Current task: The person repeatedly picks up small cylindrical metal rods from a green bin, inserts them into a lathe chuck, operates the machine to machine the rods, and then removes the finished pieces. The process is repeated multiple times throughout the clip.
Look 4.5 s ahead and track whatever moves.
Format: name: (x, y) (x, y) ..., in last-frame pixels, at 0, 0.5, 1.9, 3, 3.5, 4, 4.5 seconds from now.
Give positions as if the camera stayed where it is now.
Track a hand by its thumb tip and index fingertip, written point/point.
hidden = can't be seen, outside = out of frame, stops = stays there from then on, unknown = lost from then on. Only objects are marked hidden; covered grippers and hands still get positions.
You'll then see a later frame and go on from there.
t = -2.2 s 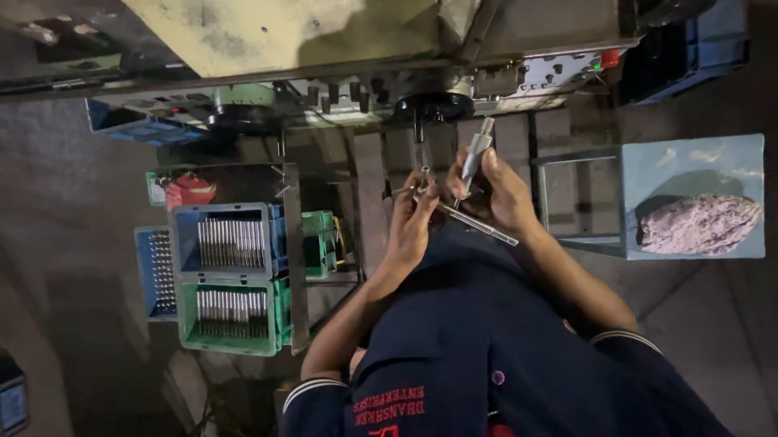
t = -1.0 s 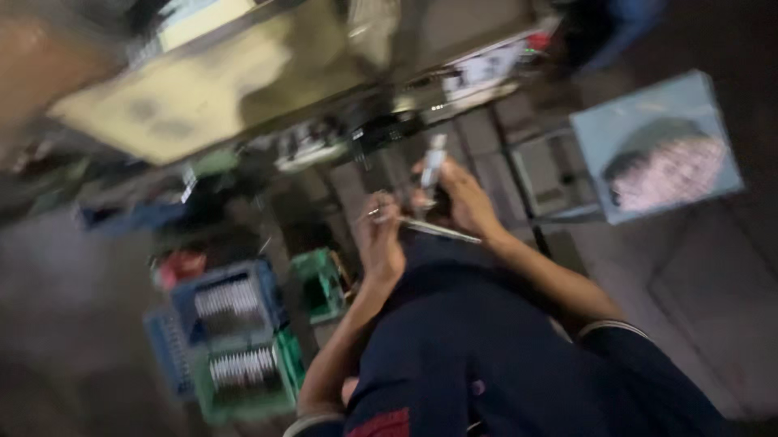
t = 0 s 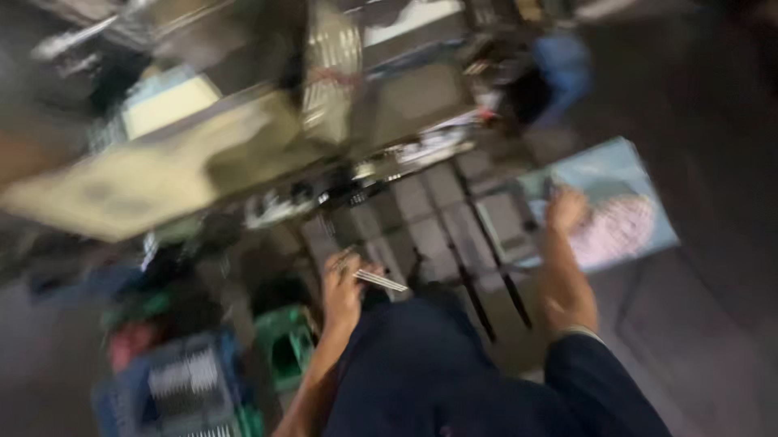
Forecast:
micrometer: (551, 191) (551, 208) stops
steel rod: (374, 278) (360, 288) (315, 314) (328, 306) (260, 319) (218, 347) hidden
metal drive dog clamp: (343, 263) (329, 260) (299, 281) (316, 296) (295, 259) (338, 264) (328, 267)
left hand: (351, 261)/(353, 254) (336, 252)/(345, 254) (294, 282)/(299, 279) (318, 284)/(326, 274) (262, 307)/(262, 303) (222, 340)/(217, 336) (212, 409)/(213, 408)
right hand: (552, 186)/(562, 182) (337, 239)/(324, 256) (317, 268)/(329, 273) (323, 295)/(321, 288) (293, 260)/(297, 253) (331, 267)/(337, 264) (319, 270)/(321, 265)

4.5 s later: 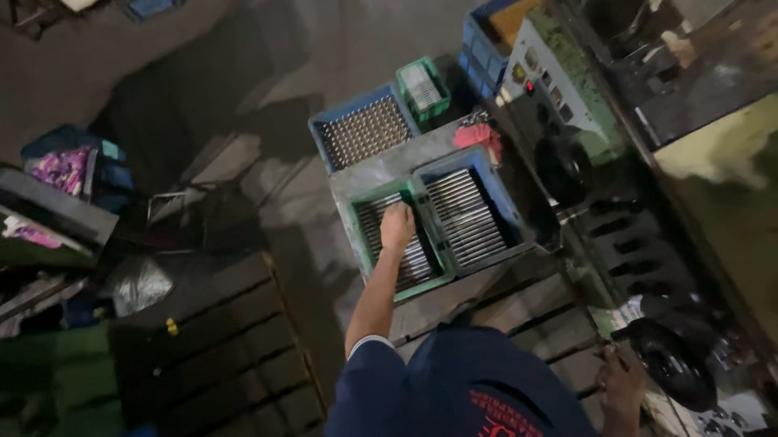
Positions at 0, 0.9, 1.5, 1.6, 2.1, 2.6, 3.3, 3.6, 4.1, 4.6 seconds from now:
steel rod: hidden (376, 214) (573, 351) (583, 360) (650, 369) (714, 416) outside outside outside outside
metal drive dog clamp: (614, 352) (581, 306) (614, 349) (627, 356) (684, 374) (757, 423) outside outside outside outside
left hand: (416, 213)/(414, 212) (393, 217)/(390, 208) (601, 327)/(609, 343) (617, 333)/(623, 348) (657, 358)/(672, 358) (718, 400)/(740, 412) outside outside outside outside
right hand: (611, 342)/(610, 340) (575, 305)/(580, 298) (609, 347)/(612, 329) (636, 358)/(630, 341) (696, 373)/(670, 396) outside outside outside outside outside

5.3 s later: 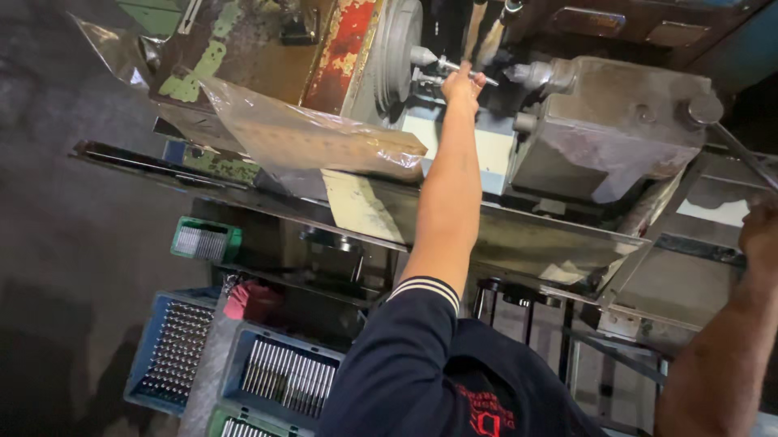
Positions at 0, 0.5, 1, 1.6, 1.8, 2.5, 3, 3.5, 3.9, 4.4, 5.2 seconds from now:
steel rod: hidden hidden hidden hidden (468, 89) (520, 417) (498, 412) (484, 418) (478, 414) (469, 411) (332, 339)
metal drive dog clamp: hidden hidden hidden hidden (436, 95) (527, 395) (505, 392) (497, 386) (501, 384) (503, 386) (522, 405)
tailstock lever: (746, 155) (746, 169) (759, 179) outside stops
left hand: (466, 53)/(468, 65) (463, 57)/(466, 64) (468, 54)/(471, 62) (459, 53)/(466, 63) (472, 67)/(479, 70) (534, 426)/(536, 415) (515, 411)/(507, 394) (496, 383)/(495, 378) (495, 376)/(497, 375) (500, 374)/(498, 379) (330, 347)/(335, 334)
right hand: (761, 179)/(743, 187) (750, 207)/(748, 212) (765, 227)/(773, 221) (729, 345)/(723, 334) (624, 337)/(618, 330) (612, 346)/(593, 347) (522, 386)/(512, 380) (523, 394)/(516, 387) (517, 402)/(510, 389) (508, 410)/(510, 388) (514, 402)/(512, 397)

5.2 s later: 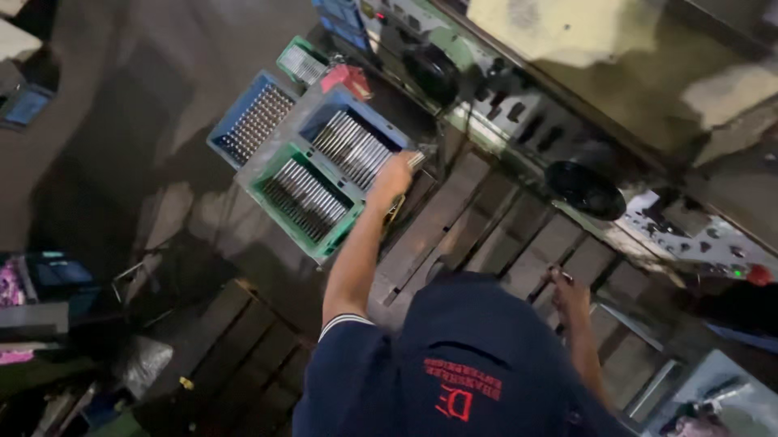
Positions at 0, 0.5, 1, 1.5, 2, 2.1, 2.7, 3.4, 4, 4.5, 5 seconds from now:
steel rod: (411, 161) (356, 143) hidden hidden hidden hidden hidden hidden hidden hidden hidden
steel rod: hidden hidden hidden hidden (309, 181) (387, 205) (538, 265) (588, 252) (647, 227) (647, 228) (626, 252)
metal drive dog clamp: (559, 274) (555, 290) (553, 298) (542, 273) (541, 267) (530, 253) (576, 248) (614, 233) (663, 219) (659, 222) (635, 245)
left hand: (407, 167)/(415, 160) (359, 140)/(363, 128) (347, 135)/(347, 130) (344, 201)/(348, 188) (316, 180)/(315, 178) (389, 201)/(396, 194) (566, 233)/(552, 251) (604, 228)/(611, 237) (648, 220)/(668, 222) (645, 224)/(664, 227) (619, 256)/(678, 245)
right hand: (554, 266)/(551, 268) (547, 282)/(548, 282) (543, 280)/(545, 285) (533, 268)/(542, 280) (529, 262)/(532, 260) (527, 254)/(527, 247) (588, 258)/(592, 241) (632, 249)/(613, 261) (695, 248)/(684, 256) (675, 255)/(690, 262) (655, 255)/(618, 251)

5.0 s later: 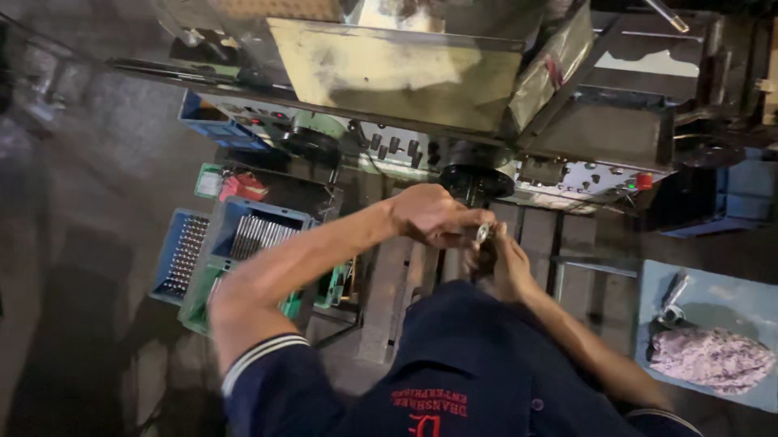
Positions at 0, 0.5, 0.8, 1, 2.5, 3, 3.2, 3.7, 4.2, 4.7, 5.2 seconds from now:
steel rod: (481, 237) (390, 243) (375, 315) (374, 310) (392, 196) outside outside outside outside outside outside
metal drive dog clamp: (485, 228) (385, 220) (367, 301) (365, 297) (378, 176) outside outside outside outside outside outside
tailstock lever: (666, 12) (666, 12) (666, 12) (666, 12) (666, 12) (666, 12) outside outside outside outside outside
left hand: (471, 246)/(502, 218) (400, 223)/(400, 225) (377, 297)/(378, 298) (378, 298)/(382, 300) (398, 205)/(403, 215) (418, 87)/(427, 90) (411, 12)/(422, 21) outside outside outside outside
right hand: (511, 227)/(485, 236) (496, 280)/(495, 274) (475, 406)/(491, 374) (452, 391)/(470, 352) (582, 181)/(575, 186) (659, 36)/(663, 37) (650, 36)/(652, 32) (645, 35)/(647, 32) (640, 33)/(639, 43) (640, 37)/(643, 37) (653, 24)/(645, 31)

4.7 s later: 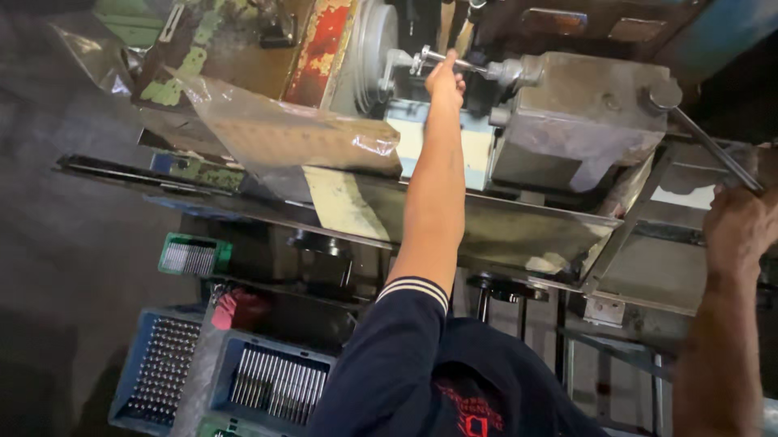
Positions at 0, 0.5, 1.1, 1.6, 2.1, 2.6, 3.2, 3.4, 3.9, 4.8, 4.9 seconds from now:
steel rod: (459, 63) hidden hidden hidden hidden (443, 79) (548, 313) outside outside outside outside
metal drive dog clamp: hidden hidden hidden hidden hidden hidden (455, 185) (540, 341) (529, 382) (501, 384) (500, 384)
tailstock lever: (717, 148) (727, 146) (725, 146) (719, 160) (724, 158) (746, 162) (746, 162) (746, 162) (746, 162) hidden hidden
left hand: (454, 48)/(452, 55) (454, 54)/(453, 61) (445, 49)/(445, 57) (446, 54)/(446, 62) (445, 53)/(448, 60) (426, 71)/(421, 69) (492, 204)/(497, 188) (555, 368)/(565, 357) (533, 408)/(527, 386) (504, 382)/(502, 383) (504, 383)/(503, 384)
right hand: (725, 197)/(728, 196) (743, 186)/(729, 187) (737, 195)/(732, 200) (728, 206)/(736, 206) (741, 200)/(744, 201) (682, 322)/(671, 311) (618, 332)/(601, 328) (599, 345)/(576, 330) (543, 370)/(527, 367) (526, 384)/(519, 390) (524, 385)/(518, 392)

